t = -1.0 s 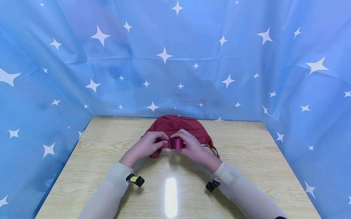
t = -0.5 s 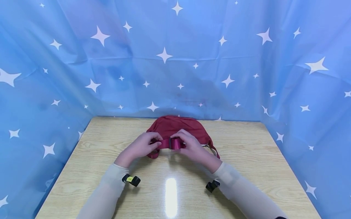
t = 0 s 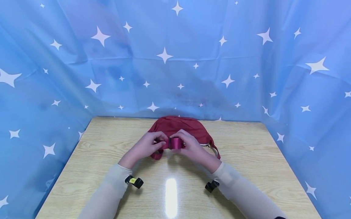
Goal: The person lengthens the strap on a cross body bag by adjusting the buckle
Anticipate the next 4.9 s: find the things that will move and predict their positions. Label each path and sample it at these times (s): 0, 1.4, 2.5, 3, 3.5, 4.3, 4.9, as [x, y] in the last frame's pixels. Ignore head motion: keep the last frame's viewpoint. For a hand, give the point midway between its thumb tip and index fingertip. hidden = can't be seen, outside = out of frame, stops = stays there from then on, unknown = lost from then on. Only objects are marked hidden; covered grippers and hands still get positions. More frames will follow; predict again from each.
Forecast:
right hand: [175, 145] [176, 142] [171, 141] [170, 139] [169, 139] [168, 137] [172, 135]

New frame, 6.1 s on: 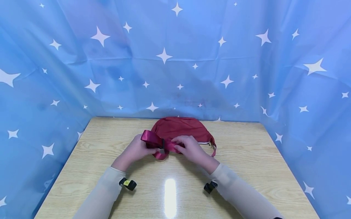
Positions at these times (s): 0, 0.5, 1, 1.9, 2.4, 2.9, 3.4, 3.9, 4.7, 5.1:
right hand: [177, 145] [177, 148] [179, 148] [192, 148] [188, 149] [180, 146] [189, 146] [192, 147] [178, 144] [186, 144]

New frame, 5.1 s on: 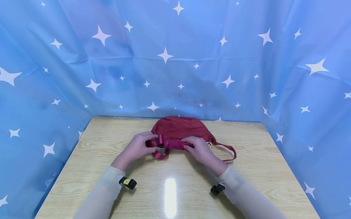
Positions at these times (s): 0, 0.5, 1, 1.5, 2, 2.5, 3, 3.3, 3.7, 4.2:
right hand: [186, 144] [184, 145] [175, 143] [183, 143] [180, 144] [171, 142] [177, 142] [179, 142] [170, 143] [169, 141]

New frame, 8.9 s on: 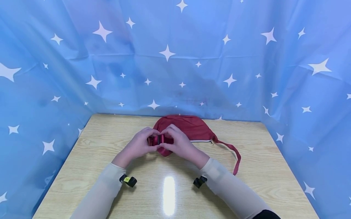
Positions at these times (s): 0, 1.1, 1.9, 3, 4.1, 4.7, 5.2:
right hand: [164, 140] [165, 136] [165, 137] [173, 134] [169, 134] [180, 144] [190, 146]

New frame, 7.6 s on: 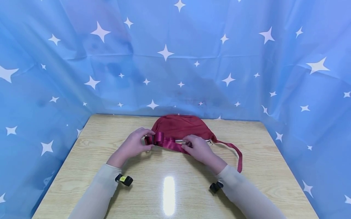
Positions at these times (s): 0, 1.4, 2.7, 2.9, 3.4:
right hand: [186, 144] [194, 144] [179, 142] [182, 143] [189, 142]

